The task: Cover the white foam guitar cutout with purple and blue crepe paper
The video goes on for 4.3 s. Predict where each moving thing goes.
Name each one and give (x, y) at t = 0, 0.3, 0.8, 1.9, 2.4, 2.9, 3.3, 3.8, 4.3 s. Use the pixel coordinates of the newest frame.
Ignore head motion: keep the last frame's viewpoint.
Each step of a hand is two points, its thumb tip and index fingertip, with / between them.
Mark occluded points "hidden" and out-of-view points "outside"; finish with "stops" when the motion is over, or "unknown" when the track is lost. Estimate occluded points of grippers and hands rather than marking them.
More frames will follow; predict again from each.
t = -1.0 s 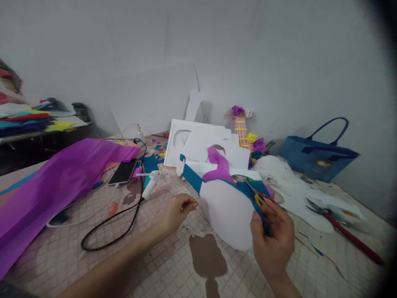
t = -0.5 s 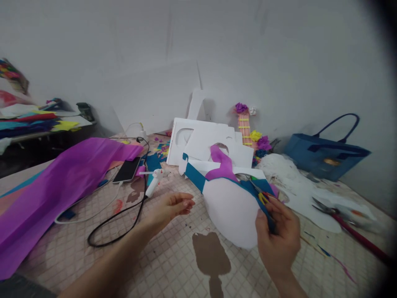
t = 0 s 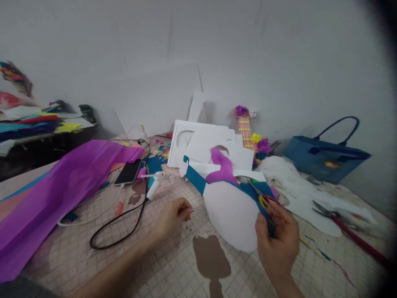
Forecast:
white hot glue gun: (155, 182) (155, 182) (155, 182) (161, 203) (181, 216) (198, 219) (201, 198) (227, 186) (225, 185)
white foam guitar cutout with blue and purple crepe paper: (230, 207) (230, 207) (229, 206) (225, 207) (227, 208) (227, 207) (231, 208) (235, 212) (238, 213)
left hand: (191, 211)/(190, 214) (190, 209)/(188, 212) (155, 197)/(155, 202) (167, 216)/(162, 232) (187, 231)/(178, 245) (202, 236)/(193, 250) (217, 211)/(218, 203) (238, 199)/(236, 197) (235, 198)/(235, 199)
right hand: (257, 215)/(270, 203) (257, 215)/(270, 203) (257, 214)/(271, 203) (249, 215)/(256, 203) (247, 215)/(256, 199) (254, 227)/(263, 208) (255, 227)/(263, 208) (261, 232)/(265, 210) (285, 209)/(272, 201)

